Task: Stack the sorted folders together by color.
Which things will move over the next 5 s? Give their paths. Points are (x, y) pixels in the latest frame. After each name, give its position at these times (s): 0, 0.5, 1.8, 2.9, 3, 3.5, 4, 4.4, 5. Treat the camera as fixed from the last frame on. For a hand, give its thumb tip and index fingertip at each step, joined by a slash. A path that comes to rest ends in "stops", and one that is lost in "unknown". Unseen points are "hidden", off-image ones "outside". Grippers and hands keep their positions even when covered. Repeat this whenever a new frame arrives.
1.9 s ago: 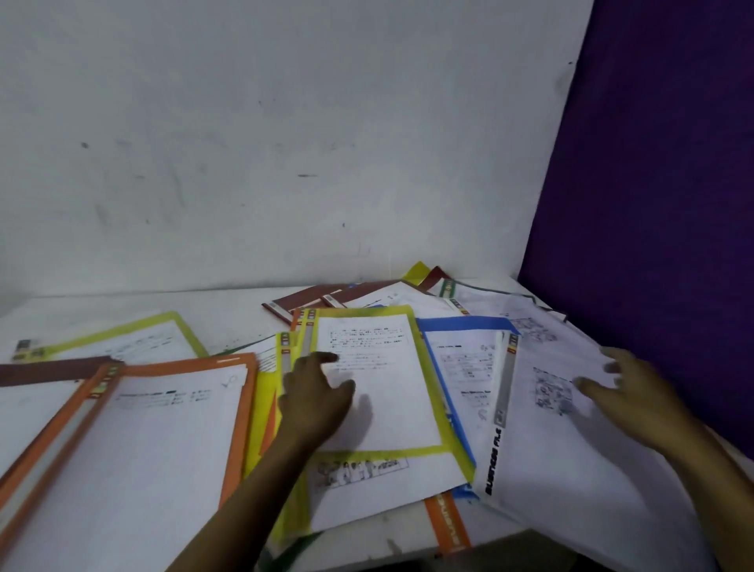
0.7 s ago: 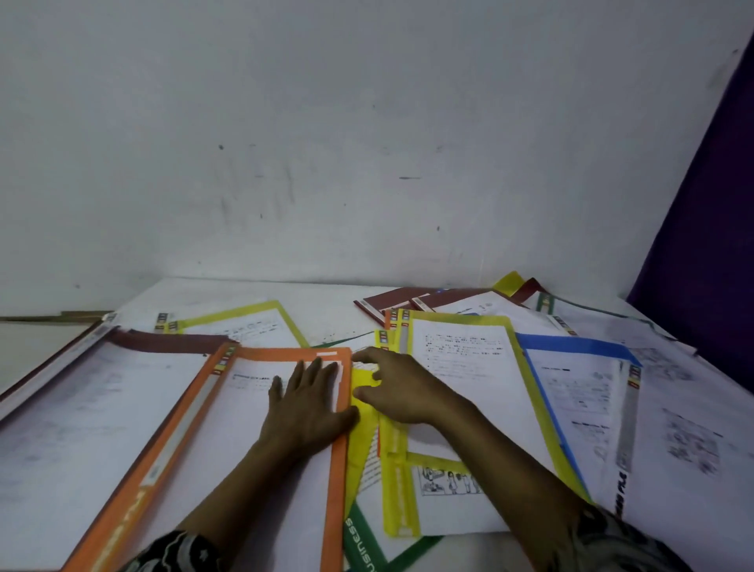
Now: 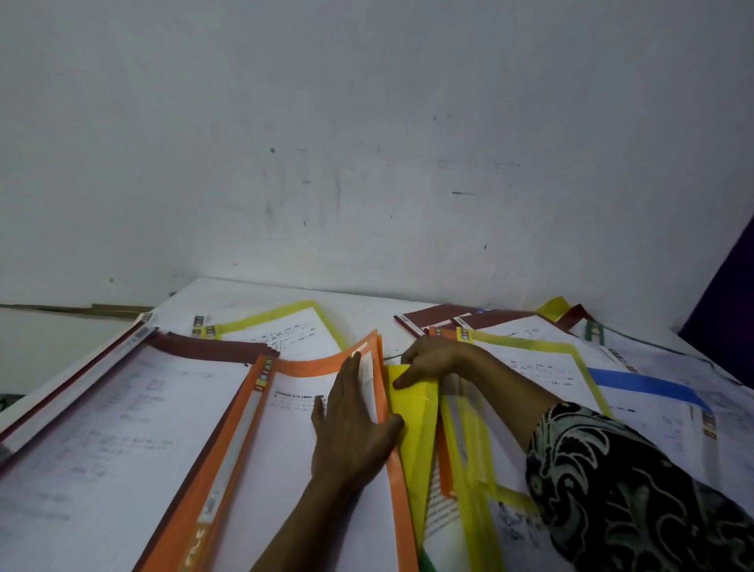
yellow folder: (413, 425) (407, 398) (232, 373) (214, 401) (214, 399) (174, 385) (90, 429) (101, 419) (331, 308)
yellow folder: (277, 333) (277, 333) (277, 333) (281, 324) (284, 314) (319, 171) (223, 388) (205, 397) (426, 327)
left hand: (401, 408)/(357, 351) (391, 404)/(343, 348) (184, 376)/(169, 368) (156, 409)/(133, 417) (154, 410)/(133, 418) (110, 399)/(101, 378) (84, 376)/(113, 373) (129, 413)/(124, 385) (343, 332)/(360, 352)
right hand: (389, 378)/(402, 374) (399, 329)/(408, 322) (375, 377)/(373, 370) (319, 351)/(327, 345) (336, 320)/(341, 311) (367, 198)/(376, 185) (262, 355)/(267, 358) (248, 356)/(253, 360) (488, 343)/(481, 315)

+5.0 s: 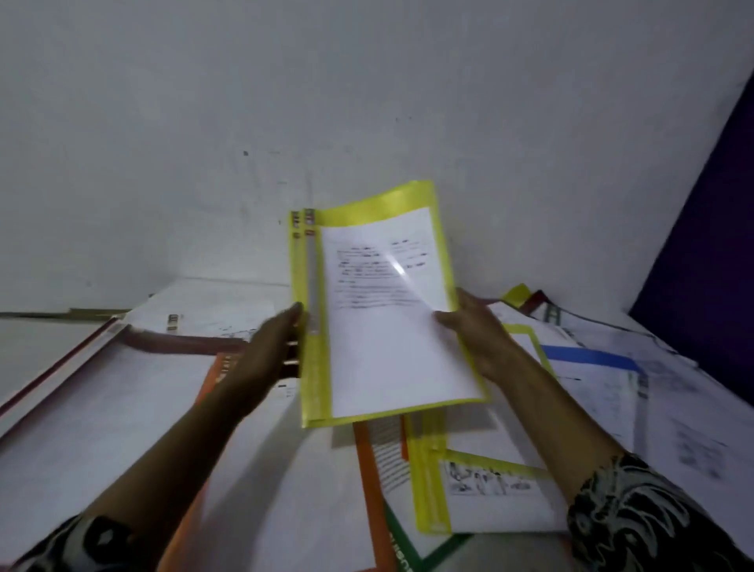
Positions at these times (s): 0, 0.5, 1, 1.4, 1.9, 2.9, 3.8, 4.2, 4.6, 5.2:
yellow folder: (383, 307) (526, 399) (545, 395) (554, 367) (559, 256) (328, 324) (304, 297) (331, 301) stops
stack of yellow folders: (483, 454) (483, 454) (550, 489) (556, 483) (569, 419) hidden hidden hidden hidden hidden
white folder: (218, 313) (218, 313) (218, 313) (218, 313) (218, 313) (218, 313) (218, 313) (200, 311) (194, 272) (202, 194)
left hand: (310, 316)/(326, 332) (423, 403)/(407, 396) (481, 390)/(468, 372) (495, 384)/(493, 352) (447, 333)/(434, 305) (328, 320)/(332, 323) (196, 330)/(160, 318) (181, 319)/(167, 316) (138, 256)/(139, 255) (124, 147)/(131, 138)
right hand: (444, 323)/(439, 298) (567, 400)/(576, 398) (579, 399)/(582, 399) (573, 389)/(577, 398) (572, 308)/(568, 293) (390, 342)/(391, 313) (376, 317)/(391, 301) (359, 324)/(364, 304) (359, 328)/(359, 326) (281, 231)/(288, 215)

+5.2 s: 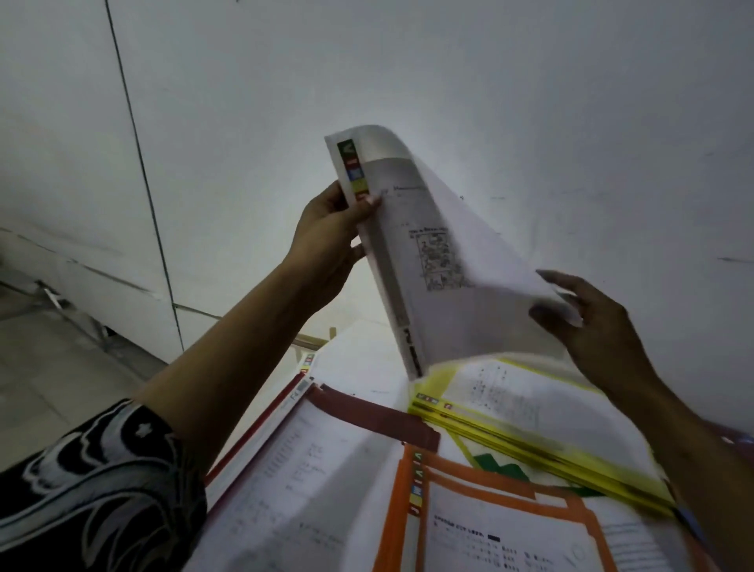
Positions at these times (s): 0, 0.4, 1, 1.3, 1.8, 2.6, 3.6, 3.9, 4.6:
white folder: (442, 259) (467, 408) (466, 401) (500, 379) (627, 291) outside hidden hidden hidden
white folder: (324, 368) (345, 374) (368, 356) (363, 271) (491, 269) outside hidden hidden hidden
left hand: (372, 202)/(379, 191) (304, 369)/(292, 384) (333, 329)/(331, 328) (348, 227)/(344, 230) (442, 176)/(444, 173) outside unknown
right hand: (530, 315)/(541, 293) (517, 435)/(520, 425) (521, 434)/(525, 424) (543, 421)/(542, 411) (714, 370)/(695, 359) outside unknown

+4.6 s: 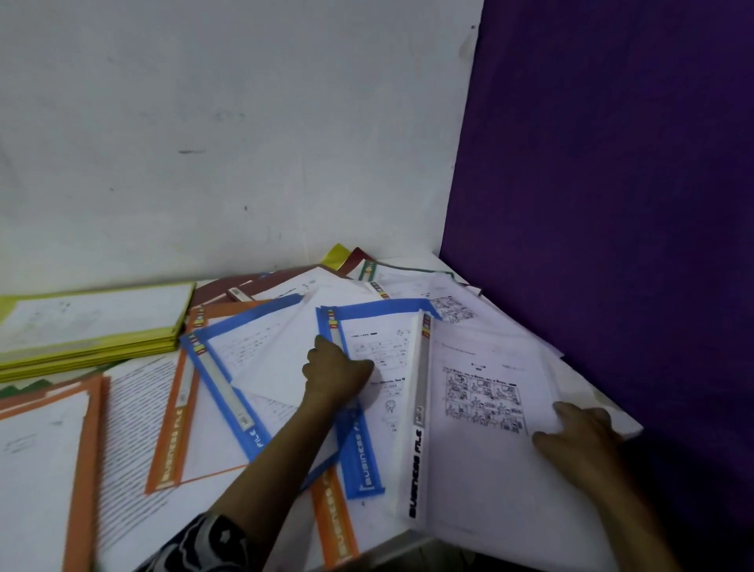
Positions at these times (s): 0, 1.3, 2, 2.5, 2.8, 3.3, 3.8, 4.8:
white folder: (495, 430) (451, 401) stops
stack of blue folders: (375, 395) (43, 462) outside outside outside outside outside hidden
blue folder: (253, 377) (254, 378) (80, 420) (78, 448) (79, 455) (105, 479) (74, 448) (74, 448)
white folder: (292, 348) (292, 348) (292, 348) (292, 348) (292, 348) (296, 359) (301, 346) (217, 324)
left hand: (373, 360)/(333, 347) outside outside outside outside (8, 488)/outside (160, 427)/(129, 373) (175, 334)/(162, 317)
right hand: (539, 435)/(556, 406) (213, 424)/(226, 399) (19, 410)/(34, 395) (168, 397)/(170, 371) (220, 391)/(234, 355) (236, 393)/(273, 323) (267, 350)/(273, 363) (392, 319)/(386, 299)

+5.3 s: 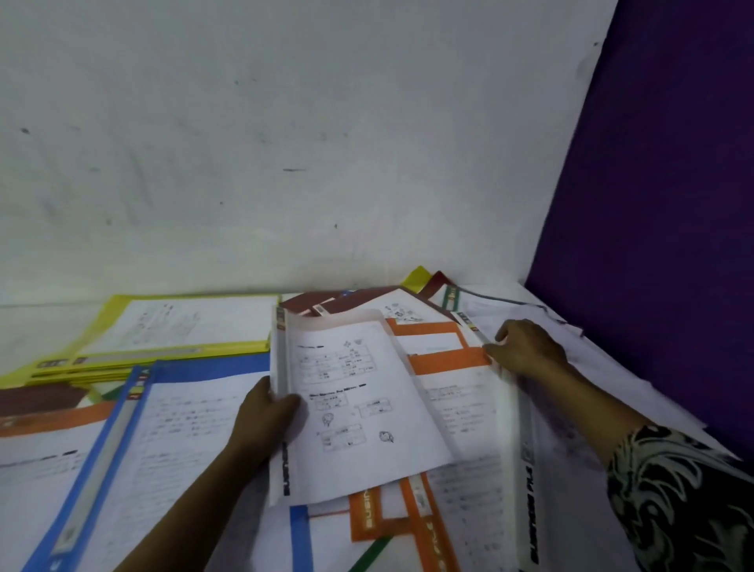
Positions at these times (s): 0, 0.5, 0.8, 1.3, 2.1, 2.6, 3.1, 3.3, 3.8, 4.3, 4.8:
stack of white folders: hidden hidden hidden hidden hidden hidden hidden hidden (603, 483) (609, 484) outside
white folder: (353, 403) (353, 409) (357, 407) (354, 431) (298, 424) (275, 66) (345, 177) hidden hidden hidden hidden
white folder: (565, 366) (561, 348) (528, 331) (425, 331) (297, 285) (307, 304) (345, 335) (345, 331) (558, 438) hidden hidden
left hand: (304, 400)/(294, 388) (296, 397)/(293, 386) (298, 393)/(296, 384) (302, 374)/(297, 374) (262, 336)/(244, 309) (217, 277)/(219, 260) (277, 371)/(266, 346) (303, 370)/(287, 360) (495, 438)/(454, 431) (536, 448)/(485, 413) (604, 337)/(562, 294)
right hand: (484, 348)/(497, 345) (472, 325)/(482, 331) (440, 306)/(452, 303) (312, 333)/(318, 332) (351, 309)/(378, 263) (380, 363)/(389, 308) (402, 386)/(406, 350) (424, 382)/(427, 347) (637, 460)/(613, 425) (651, 486)/(607, 452) outside

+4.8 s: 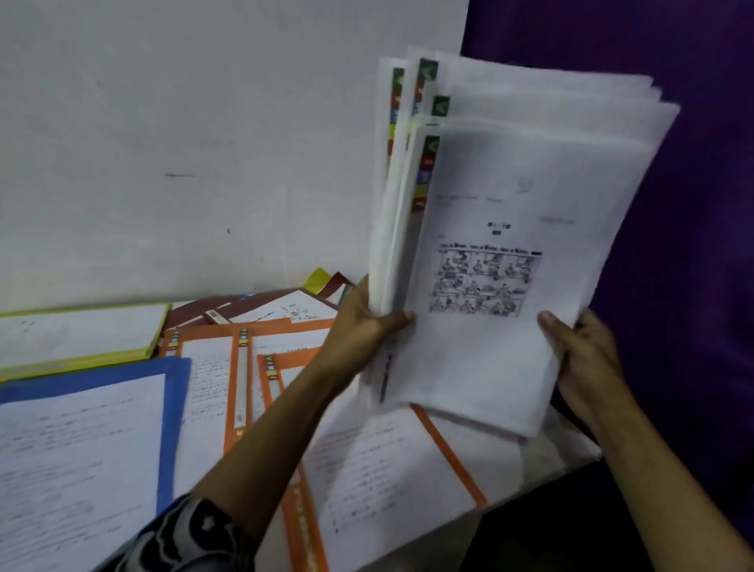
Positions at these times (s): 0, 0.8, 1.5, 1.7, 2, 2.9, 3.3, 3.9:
stack of white folders: (501, 254) (510, 434) (466, 439) (466, 439) (466, 439) (466, 439) (466, 439) hidden
blue folder: (82, 460) (82, 460) (82, 460) (82, 460) (82, 460) (82, 460) (82, 460) (102, 494)
orange folder: (365, 460) (365, 460) (365, 460) (337, 446) (328, 430) (267, 321) (222, 341) outside
orange folder: (259, 377) (259, 377) (259, 377) (236, 413) (265, 407) hidden hidden hidden
left hand: (417, 312)/(395, 282) (443, 416)/(411, 378) (231, 424)/(213, 400) (243, 421)/(230, 403) (260, 421)/(264, 400) (189, 404)/(191, 371) (146, 384)/(147, 365) outside
right hand: (539, 315)/(538, 298) (549, 431)/(544, 416) (256, 458)/(289, 428) (257, 451)/(283, 425) (320, 392)/(314, 391) (312, 344)/(342, 327) (278, 363)/(292, 353) outside

